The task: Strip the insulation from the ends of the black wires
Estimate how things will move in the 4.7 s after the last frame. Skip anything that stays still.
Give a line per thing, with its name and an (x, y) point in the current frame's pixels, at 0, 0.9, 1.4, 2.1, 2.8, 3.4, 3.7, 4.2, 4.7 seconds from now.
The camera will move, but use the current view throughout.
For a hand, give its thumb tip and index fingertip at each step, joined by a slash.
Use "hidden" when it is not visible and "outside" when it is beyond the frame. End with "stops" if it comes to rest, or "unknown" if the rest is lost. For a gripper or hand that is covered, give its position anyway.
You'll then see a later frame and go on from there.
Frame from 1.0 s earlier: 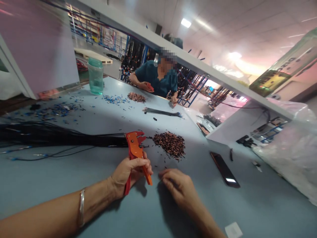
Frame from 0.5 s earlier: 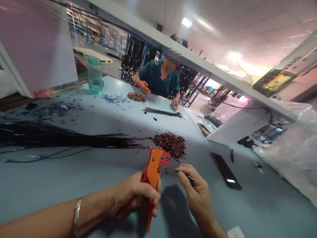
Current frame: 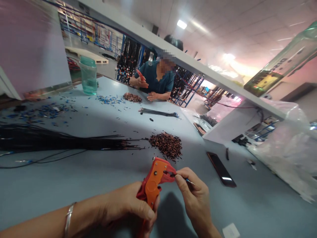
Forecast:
left hand: (154, 220)/(155, 213) (155, 220)/(154, 213) (154, 219)/(155, 213) (153, 223)/(152, 218) (156, 222)/(150, 216) (155, 225)/(149, 217) (155, 225)/(149, 219) stops
right hand: (177, 175)/(173, 180) (177, 176)/(174, 180) (178, 177)/(175, 182) (178, 178)/(175, 184) (178, 178)/(175, 184) (176, 181)/(173, 183) (178, 182)/(176, 185) (179, 181)/(179, 187) (180, 180)/(177, 186)

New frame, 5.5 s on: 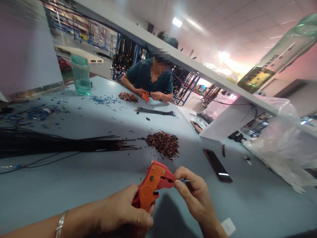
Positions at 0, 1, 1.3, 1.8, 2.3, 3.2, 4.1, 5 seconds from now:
orange and red wire stripper: (147, 192) (147, 190) (147, 190) (147, 191) (147, 191) (139, 172) (146, 181) (147, 185)
short black wire with blue terminal: (179, 180) (179, 180) (178, 180) (179, 180) (181, 182) (189, 170) (166, 187) (178, 177)
left hand: (153, 227)/(145, 220) (158, 220)/(144, 221) (158, 221)/(144, 220) (160, 223)/(145, 219) (162, 218)/(144, 222) (154, 182)/(143, 186) (156, 204)/(151, 205) (157, 218)/(153, 213)
right hand: (176, 179)/(175, 187) (177, 180)/(174, 183) (175, 180)/(172, 184) (175, 180)/(172, 185) (175, 180)/(173, 185) (184, 168)/(183, 171) (163, 189)/(161, 191) (174, 177)/(172, 179)

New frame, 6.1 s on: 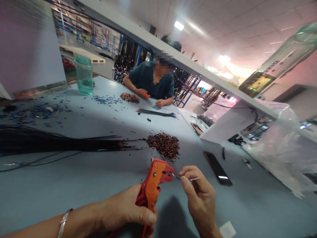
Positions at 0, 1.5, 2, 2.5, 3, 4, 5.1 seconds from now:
orange and red wire stripper: (152, 188) (150, 189) (149, 180) (151, 182) (148, 177) (157, 200) (156, 204)
short black wire with blue terminal: (184, 178) (185, 175) (165, 192) (167, 187) (174, 179) hidden hidden
left hand: (158, 224)/(155, 222) (158, 225)/(155, 218) (154, 212)/(156, 200) (155, 217)/(157, 199) (157, 210)/(157, 191) (146, 205)/(153, 195) (147, 203)/(155, 196)
right hand: (183, 175)/(183, 183) (183, 172)/(183, 179) (164, 191)/(163, 196) (166, 186)/(166, 192) (173, 177)/(172, 182) (166, 188)/(165, 189) (163, 190)/(165, 190)

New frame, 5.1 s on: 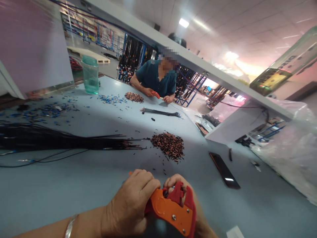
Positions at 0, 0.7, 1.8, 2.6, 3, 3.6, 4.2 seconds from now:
orange and red wire stripper: (160, 204) (160, 202) (158, 208) (159, 210) (159, 207) (151, 170) (145, 163)
short black wire with blue terminal: hidden hidden hidden hidden hidden (164, 170) (158, 161)
left hand: (151, 203)/(160, 197) (153, 200)/(159, 196) (153, 200)/(155, 207) (152, 204)/(153, 214) (157, 210)/(161, 211) (156, 184)/(157, 186) (157, 175)/(156, 175)
right hand: (168, 191)/(170, 190) (167, 192)/(171, 199) (166, 202)/(174, 215) (167, 202)/(178, 215) (167, 200)/(173, 214) (155, 214)/(149, 178) (131, 216)/(137, 186)

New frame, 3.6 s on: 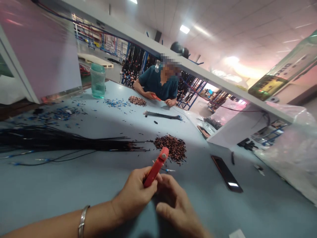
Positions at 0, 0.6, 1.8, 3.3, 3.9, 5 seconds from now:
orange and red wire stripper: (155, 170) (150, 164) (137, 153) (140, 153) (142, 153) (159, 180)
short black wire with blue terminal: (167, 170) (162, 161) (151, 168) hidden hidden (182, 173)
left hand: (160, 184)/(161, 185) (161, 175)/(160, 175) (142, 149)/(149, 156) (146, 154)/(153, 149) (147, 157)/(156, 152) (154, 201)/(165, 195)
right hand: (160, 210)/(153, 178) (137, 213)/(142, 185) (166, 175)/(161, 176) (167, 193)/(165, 200) (169, 173)/(166, 176) (182, 173)/(179, 171)

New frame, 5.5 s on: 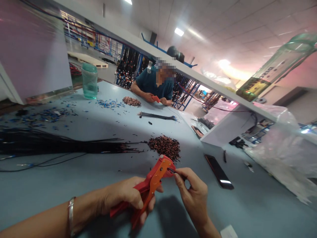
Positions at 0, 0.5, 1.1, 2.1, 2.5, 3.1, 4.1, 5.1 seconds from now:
short black wire with blue terminal: (177, 173) (176, 174) (177, 176) (177, 178) (177, 178) (178, 179) (178, 180) (181, 183)
left hand: (139, 209)/(163, 192) (143, 211)/(162, 213) (152, 200)/(164, 188) (151, 210)/(160, 198) (152, 210)/(159, 199) (154, 212)/(154, 205) (155, 213)/(151, 207) (161, 215)/(145, 208)
right hand: (177, 173)/(173, 174) (177, 175)/(173, 174) (179, 178)/(174, 177) (180, 179)/(177, 180) (180, 179)/(176, 180) (181, 181)/(177, 181) stops

